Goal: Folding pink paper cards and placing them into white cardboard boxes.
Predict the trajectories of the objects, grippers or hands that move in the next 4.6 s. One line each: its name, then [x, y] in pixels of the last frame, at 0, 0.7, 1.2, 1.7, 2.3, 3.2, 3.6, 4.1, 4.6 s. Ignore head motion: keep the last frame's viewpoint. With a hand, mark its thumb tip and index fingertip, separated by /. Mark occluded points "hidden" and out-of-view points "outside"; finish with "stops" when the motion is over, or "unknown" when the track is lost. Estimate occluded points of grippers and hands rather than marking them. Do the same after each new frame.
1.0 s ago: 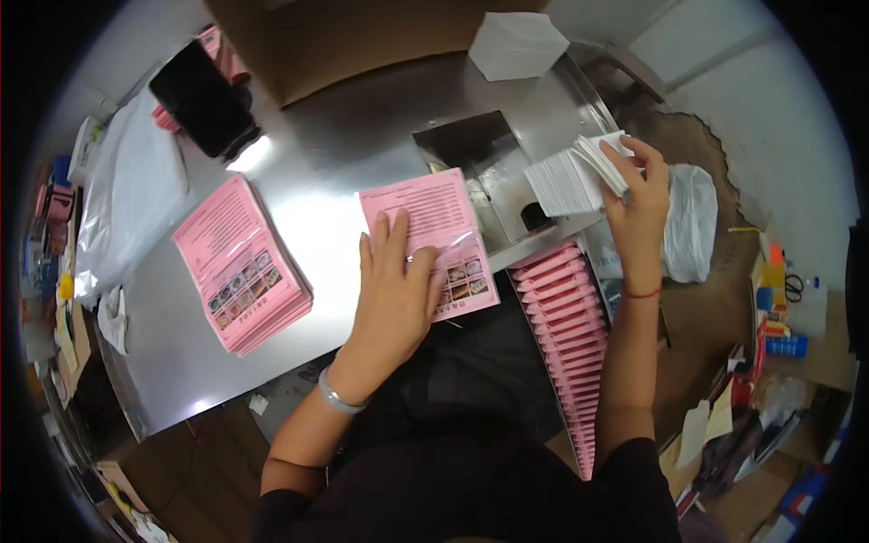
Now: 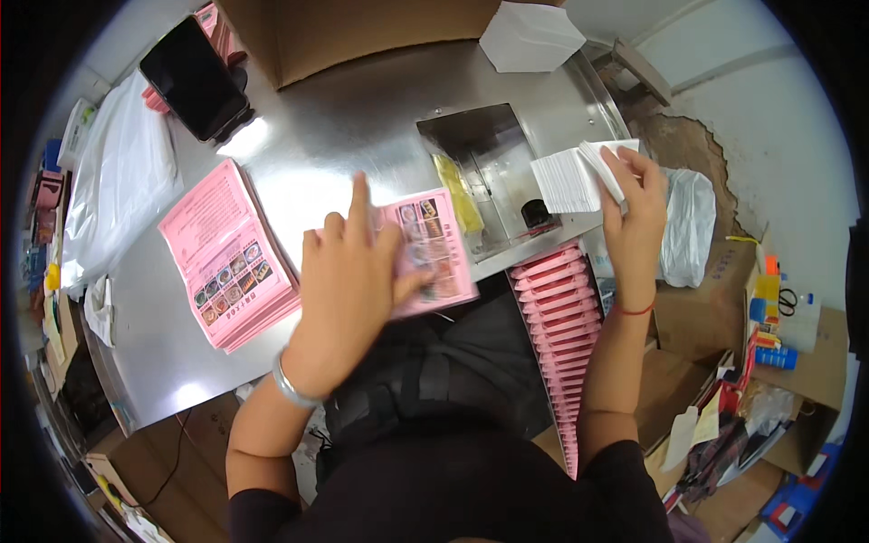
pink printed card sleeve: [405, 255] [437, 252] [516, 180] [516, 180] hidden hidden hidden hidden hidden
pink printed card sleeve: [225, 252] [225, 252] [216, 253] [422, 248] [391, 239] [479, 194] [479, 194] hidden hidden
pink printed card sleeve: hidden hidden hidden [218, 258] [218, 258] [223, 251] [402, 233] [391, 219] [401, 270]
folded white paper napkin: [604, 172] [437, 275] hidden hidden hidden hidden hidden hidden hidden
folded white paper napkin: hidden [601, 173] [601, 164] [546, 216] hidden hidden hidden hidden hidden
left hand: [421, 279]/[396, 234] [413, 286]/[426, 239] [213, 266]/[193, 257] [416, 297]/[407, 248] [422, 261]/[400, 211] [259, 264]/[238, 249] [423, 279]/[401, 250] [400, 283]/[403, 257] [411, 279]/[377, 238]
right hand: [595, 192]/[599, 158] [440, 296]/[421, 269] [570, 165]/[575, 148] [529, 235]/[519, 204] [571, 178]/[581, 156] [529, 170]/[533, 162] [584, 194]/[588, 166] [448, 222]/[429, 202] [579, 196]/[584, 171]

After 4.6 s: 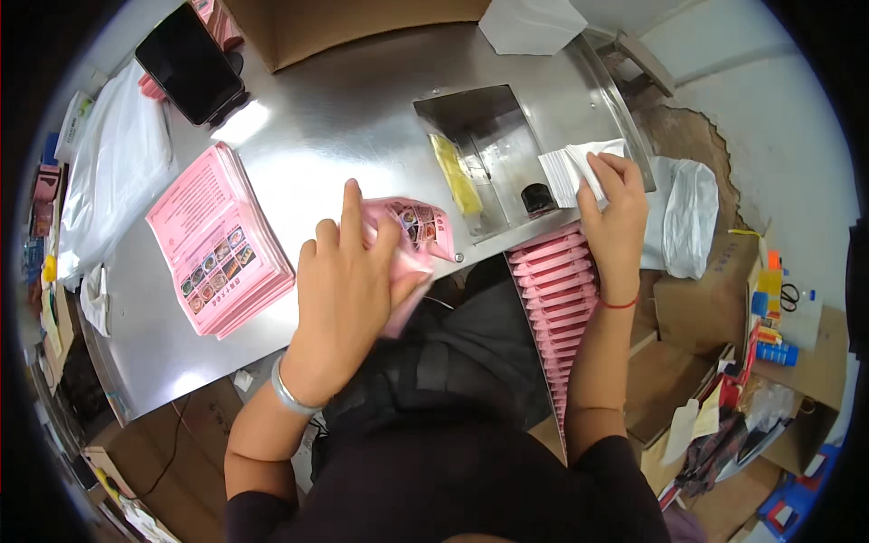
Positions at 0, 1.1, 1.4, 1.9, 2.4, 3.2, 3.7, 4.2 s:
pink printed card sleeve: [401, 251] [426, 219] [437, 222] [480, 175] [480, 175] hidden hidden hidden
pink printed card sleeve: [215, 239] [215, 239] [215, 239] [218, 232] [422, 225] [389, 204] [391, 185] [381, 181]
folded white paper napkin: [593, 166] [598, 161] [422, 301] hidden hidden hidden hidden hidden
folded white paper napkin: hidden hidden [599, 167] [599, 167] [584, 172] [405, 212] [373, 201] hidden
left hand: [411, 261]/[376, 219] [394, 254]/[392, 202] [396, 267]/[408, 221] [239, 240]/[208, 221] [443, 279]/[425, 235] [398, 265]/[386, 193] [382, 259]/[353, 181] [411, 234]/[372, 175]
right hand: [583, 181]/[589, 156] [582, 183]/[584, 158] [471, 273]/[450, 247] [537, 164]/[539, 147] [576, 192]/[579, 165] [429, 251]/[406, 228] [373, 230]/[368, 217] [570, 180]/[576, 160]

